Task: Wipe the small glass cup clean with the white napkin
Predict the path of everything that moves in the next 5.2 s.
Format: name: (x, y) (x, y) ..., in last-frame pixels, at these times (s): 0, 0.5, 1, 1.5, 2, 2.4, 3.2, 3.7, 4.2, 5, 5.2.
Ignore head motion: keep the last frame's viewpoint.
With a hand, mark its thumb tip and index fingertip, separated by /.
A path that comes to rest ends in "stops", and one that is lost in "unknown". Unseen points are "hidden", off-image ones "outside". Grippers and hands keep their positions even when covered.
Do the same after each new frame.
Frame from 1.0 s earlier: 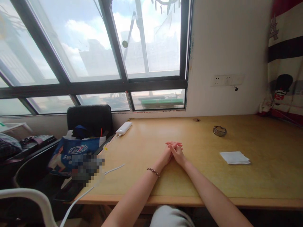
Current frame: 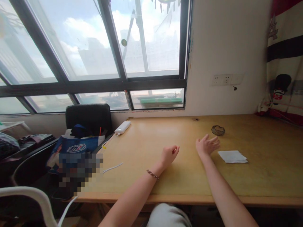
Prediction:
small faceted glass cup: (218, 131) (218, 131) (218, 131) (218, 131) (219, 129) (217, 132) (164, 124) (141, 127) (142, 129) stops
white paper napkin: (233, 157) (218, 147) (192, 142) (183, 144) (183, 144) (183, 144) (180, 145) (177, 145) stops
left hand: (179, 148)/(176, 155) (181, 151)/(178, 158) (180, 146)/(177, 153) (215, 128)/(215, 134) (222, 137)/(223, 127) (222, 138)/(221, 134) (165, 128)/(167, 127) (141, 131)/(142, 129) stops
right hand: (199, 138)/(206, 135) (200, 140)/(208, 140) (184, 141)/(184, 145) (174, 147)/(175, 150) (175, 147)/(176, 149) (176, 147)/(175, 150) (176, 149)/(175, 150) stops

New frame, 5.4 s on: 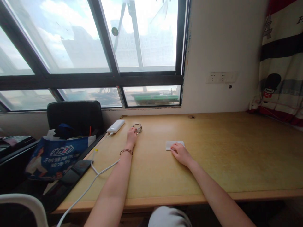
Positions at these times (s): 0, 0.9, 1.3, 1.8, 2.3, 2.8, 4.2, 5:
white paper napkin: (175, 145) (175, 146) (152, 144) (134, 147) (133, 148) stops
left hand: (137, 132)/(139, 130) (190, 166)/(189, 153) (161, 154)/(159, 147) (145, 153)/(141, 150) unknown
right hand: (173, 150)/(171, 151) (190, 141)/(190, 139) (190, 142)/(189, 139) (189, 141)/(188, 140) (189, 142)/(187, 140) (189, 140)/(187, 141) (177, 144)/(176, 151) (177, 144)/(177, 151)

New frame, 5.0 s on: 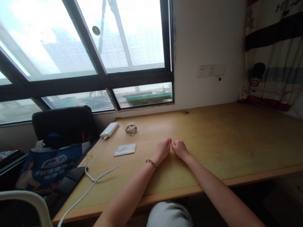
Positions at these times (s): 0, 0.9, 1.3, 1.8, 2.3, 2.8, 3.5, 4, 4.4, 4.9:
white paper napkin: (125, 150) (163, 136) (167, 136) (172, 134) (171, 136) (171, 135) (173, 135) (171, 137) (172, 138) (169, 140)
left hand: (171, 140)/(171, 145) (166, 142)/(169, 136) (166, 141)/(165, 143) (171, 139)/(173, 140) (167, 136)/(169, 138) (164, 136)/(164, 136) (166, 136)/(165, 138) (165, 136)/(166, 138) (164, 136)/(164, 138) (137, 133)/(133, 127)
right hand: (172, 140)/(172, 148) (172, 140)/(173, 147) (173, 139)/(174, 146) (171, 139)/(170, 139) (175, 136)/(175, 137) (177, 135)/(177, 137) (180, 133)/(178, 136) (178, 134)/(177, 137) (179, 135)/(178, 138) (176, 136)/(175, 137)

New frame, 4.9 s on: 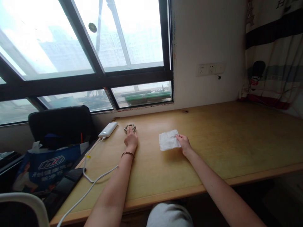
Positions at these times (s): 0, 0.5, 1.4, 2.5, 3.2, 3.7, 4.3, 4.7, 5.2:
small faceted glass cup: (130, 129) (133, 131) (171, 134) (162, 133) (159, 132) (165, 134) (169, 136) (172, 138) (165, 134)
white paper napkin: (169, 140) (172, 141) (177, 137) (180, 133) (179, 137) (176, 135) (173, 139) (176, 141) (173, 135)
left hand: (137, 133)/(132, 127) (136, 134)/(135, 131) (173, 143)/(167, 129) (169, 139)/(158, 128) (165, 136)/(155, 128) (170, 140)/(162, 129) (174, 145)/(166, 130) (175, 147)/(170, 131) (170, 140)/(161, 129)
right hand: (176, 135)/(175, 137) (177, 134)/(176, 137) (177, 133)/(176, 133) (179, 134)/(179, 134) (183, 135)/(182, 137) (179, 133)/(179, 133) (172, 137)/(171, 137) (176, 134)/(176, 137) (178, 131)/(171, 134)

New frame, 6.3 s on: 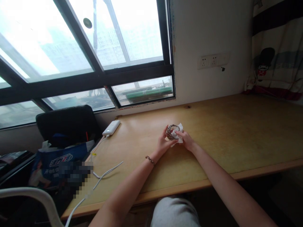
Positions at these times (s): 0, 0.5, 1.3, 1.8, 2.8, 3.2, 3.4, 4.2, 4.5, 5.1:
white paper napkin: (178, 134) (177, 130) (179, 136) (179, 138) (177, 137) (175, 140) (175, 142) (175, 146) (176, 143) (186, 128)
left hand: (177, 141)/(168, 125) (171, 134)/(166, 125) (178, 144)/(174, 128) (176, 140)/(174, 129) (173, 135)/(176, 134) (165, 131)/(173, 131) (166, 131)/(172, 133) unknown
right hand: (176, 131)/(172, 131) (180, 129)/(175, 129) (176, 136)/(176, 137) (178, 132)/(178, 132) (176, 133)/(177, 137) (178, 132)/(178, 134) (176, 134)/(177, 137) (174, 137)/(175, 138) (176, 134)/(176, 136) (187, 129)/(184, 125)

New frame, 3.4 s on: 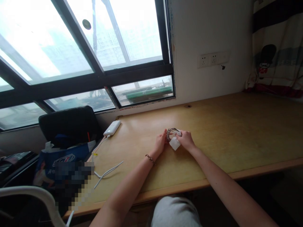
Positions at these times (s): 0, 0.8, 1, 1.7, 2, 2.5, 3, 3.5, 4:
small faceted glass cup: (173, 134) (174, 135) (174, 135) (171, 130) (170, 130) (170, 129) (169, 131) stops
white paper napkin: (175, 142) (175, 146) (176, 142) (186, 128) (174, 135) (176, 129) (177, 127) (177, 130) (177, 130)
right hand: (176, 133)/(177, 136) (174, 137)/(176, 138) (176, 133)/(177, 135) (187, 128)/(184, 125) (178, 135)/(174, 133) (173, 134)/(171, 135) (170, 137)/(170, 130) (168, 138)/(169, 136) (169, 138)/(168, 134)

